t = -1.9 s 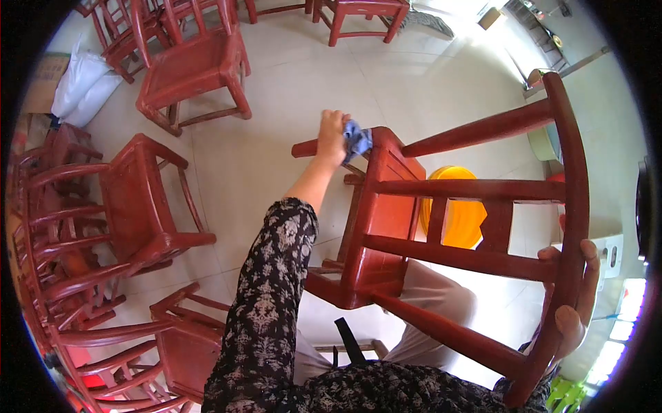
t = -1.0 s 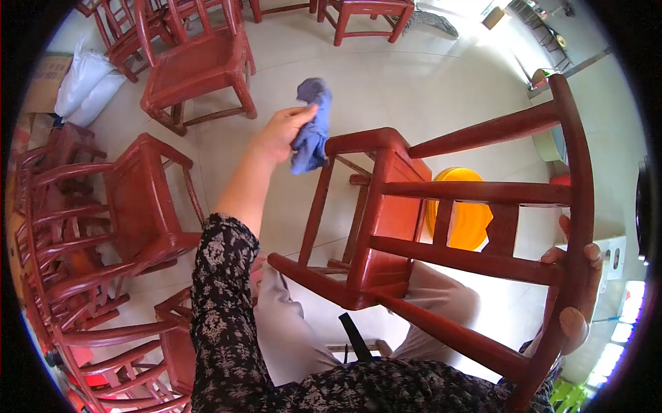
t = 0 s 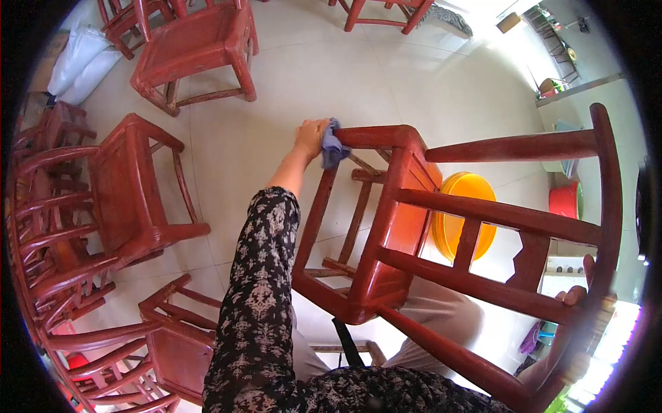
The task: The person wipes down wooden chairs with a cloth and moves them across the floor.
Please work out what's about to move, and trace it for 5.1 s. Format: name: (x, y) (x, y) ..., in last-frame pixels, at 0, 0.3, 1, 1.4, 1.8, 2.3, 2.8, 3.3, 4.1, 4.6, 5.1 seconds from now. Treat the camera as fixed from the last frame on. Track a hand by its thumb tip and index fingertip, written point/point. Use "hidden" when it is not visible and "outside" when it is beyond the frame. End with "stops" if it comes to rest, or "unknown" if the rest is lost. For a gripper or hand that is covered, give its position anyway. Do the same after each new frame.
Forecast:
red wooden chair: (419, 229) (419, 229) (412, 251) (417, 262) (433, 256) (469, 260) (490, 245) (498, 276) (506, 289) (498, 300) (461, 283)
blue cloth: (332, 145) (317, 141) (329, 153) (331, 146) (325, 193) (309, 233) (331, 166) (312, 212) (300, 238) (315, 254) (308, 272)
left hand: (330, 122)/(330, 127) (306, 123)/(313, 130) (350, 163)/(333, 157) (344, 156)/(331, 153) (328, 190)/(321, 189) (314, 229)/(302, 231) (342, 157)/(330, 162) (317, 206)/(303, 207) (302, 216)/(300, 229) (315, 245)/(308, 254) (304, 265)/(304, 268)
right hand: (602, 305)/(602, 273) (605, 294)/(602, 264) (579, 356)/(598, 317) (560, 382)/(603, 305) (580, 330)/(599, 255) (585, 304)/(586, 212) (589, 303)/(585, 205) (594, 296)/(596, 205) (596, 287)/(604, 199) (601, 285)/(607, 205) (596, 282)/(609, 210)

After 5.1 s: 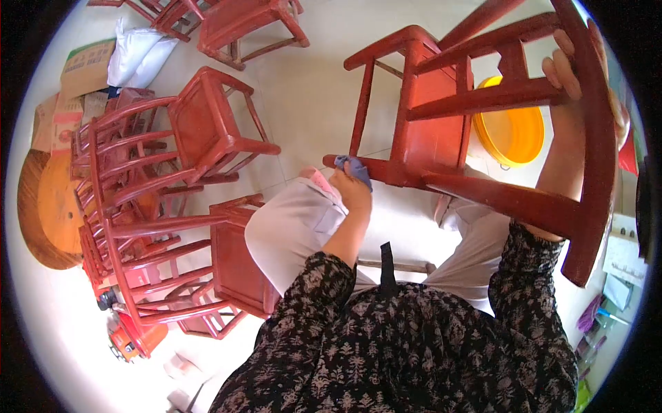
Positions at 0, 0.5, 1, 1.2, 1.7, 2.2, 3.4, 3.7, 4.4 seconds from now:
red wooden chair: (440, 103) (429, 95) (439, 95) (436, 92) (437, 92) (460, 98) (410, 79) (402, 76) (389, 42)
blue cloth: (355, 170) (334, 170) (351, 179) (331, 151) (343, 165) (370, 169) (335, 104) (324, 84) (300, 81)
left hand: (349, 162)/(352, 168) (322, 154)/(328, 157) (335, 158)/(340, 163) (334, 150)/(316, 149) (342, 152)/(338, 156) (367, 148)/(365, 158) unknown

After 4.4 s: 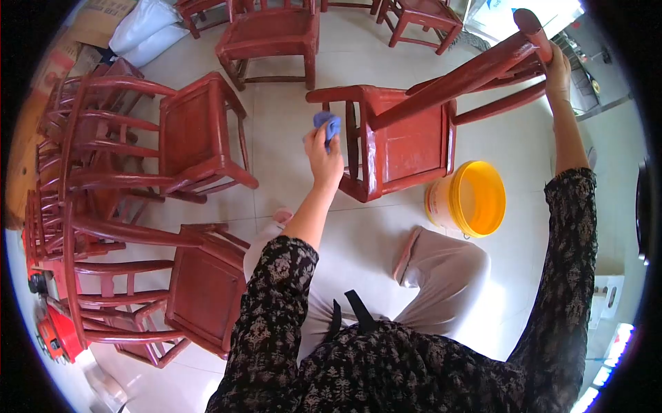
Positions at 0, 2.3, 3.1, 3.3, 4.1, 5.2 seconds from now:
red wooden chair: (409, 119) (366, 131) (387, 129) (394, 128) (395, 142) (398, 144)
blue cloth: (328, 127) (356, 199) (397, 199) (400, 212) (422, 246) (423, 192)
left hand: (335, 136)/(329, 125) (358, 160)/(348, 146) (393, 156)/(386, 158) (398, 149)/(389, 154) (395, 120)/(387, 140) (401, 128)/(390, 143)
right hand: (542, 45)/(542, 39) outside (379, 215)/(408, 183) (402, 219)/(406, 194) (419, 238)/(418, 234) (422, 214)/(429, 188)

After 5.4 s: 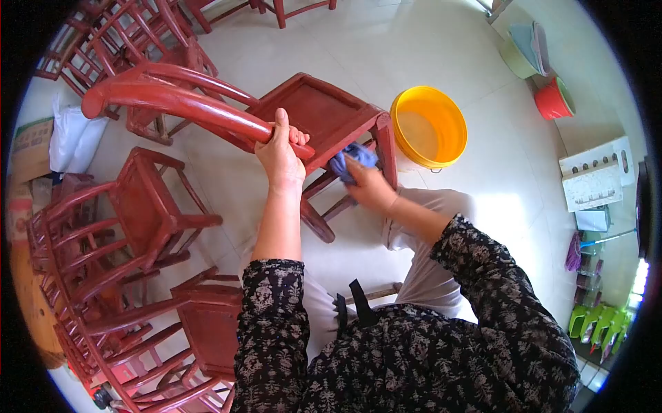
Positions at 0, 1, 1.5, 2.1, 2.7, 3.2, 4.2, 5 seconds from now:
blue cloth: (353, 161) (352, 158) (371, 167) (353, 163) (357, 157) (370, 163) (333, 174) (336, 179)
right hand: (351, 181)/(345, 156) (350, 181)/(342, 158) (382, 165)/(376, 160) (360, 173)/(364, 159) (373, 165)/(370, 145) (368, 165)/(373, 151) (334, 200)/(320, 179) (332, 202)/(317, 179)

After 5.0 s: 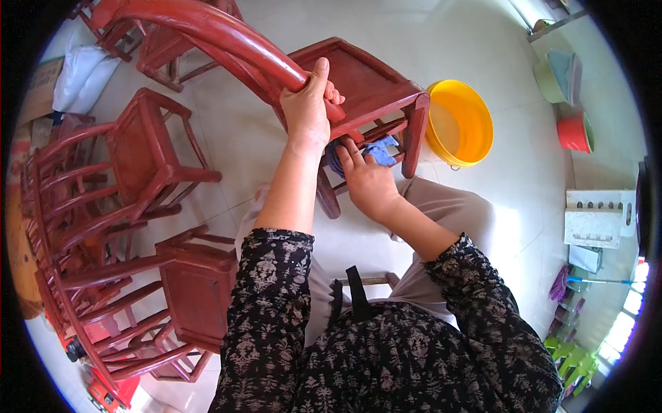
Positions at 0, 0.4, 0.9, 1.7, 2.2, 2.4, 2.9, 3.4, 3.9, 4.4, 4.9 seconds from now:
red wooden chair: (321, 89) (321, 87) (322, 88) (324, 90) (326, 88) (324, 89) (325, 92) (335, 91) (336, 89) (335, 91) (336, 95)
blue cloth: (362, 154) (350, 164) (332, 167) (354, 155) (358, 154) (348, 158) (398, 156) (388, 161) (388, 161) (379, 166) (357, 180)
right hand: (352, 177)/(341, 149) (358, 182)/(350, 161) (342, 177)/(329, 152) (369, 172)/(356, 145) (367, 173)/(350, 141) (368, 180)/(353, 146) (412, 161)/(402, 138) (390, 175)/(384, 155) (395, 177)/(390, 155) (386, 187)/(380, 158) (372, 196)/(362, 168)

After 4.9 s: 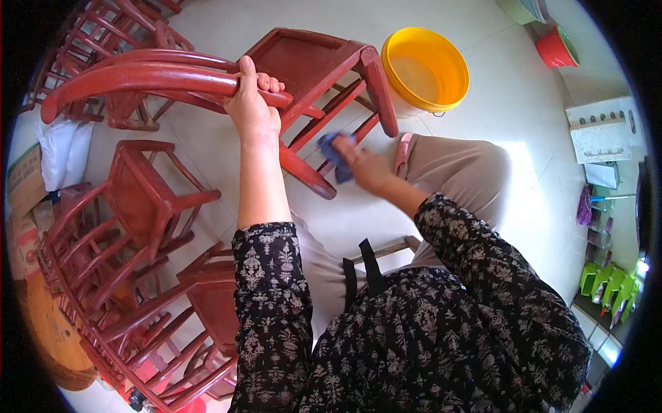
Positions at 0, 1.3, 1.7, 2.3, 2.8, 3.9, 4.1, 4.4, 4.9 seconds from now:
red wooden chair: (271, 85) (274, 85) (274, 81) (276, 80) (281, 73) (262, 99) (247, 113) (232, 133) (218, 141)
blue cloth: (337, 155) (329, 176) (316, 182) (378, 54) (387, 94) (367, 126) (363, 151) (346, 156) (320, 166)
left hand: (245, 57)/(251, 78) (241, 58)/(252, 79) (238, 61)/(252, 80) (236, 59)/(252, 78) (239, 57)/(253, 79) (165, 128)/(189, 143) (160, 155)/(179, 165) (165, 180)/(170, 196) (185, 171)/(181, 183)
right hand: (357, 167)/(338, 142) (324, 198)/(320, 179) (315, 190)/(318, 169) (373, 75)/(391, 49) (384, 97)/(392, 74) (370, 141)/(360, 112) (366, 159)/(354, 135) (351, 163)/(336, 142) (330, 178)/(317, 159)

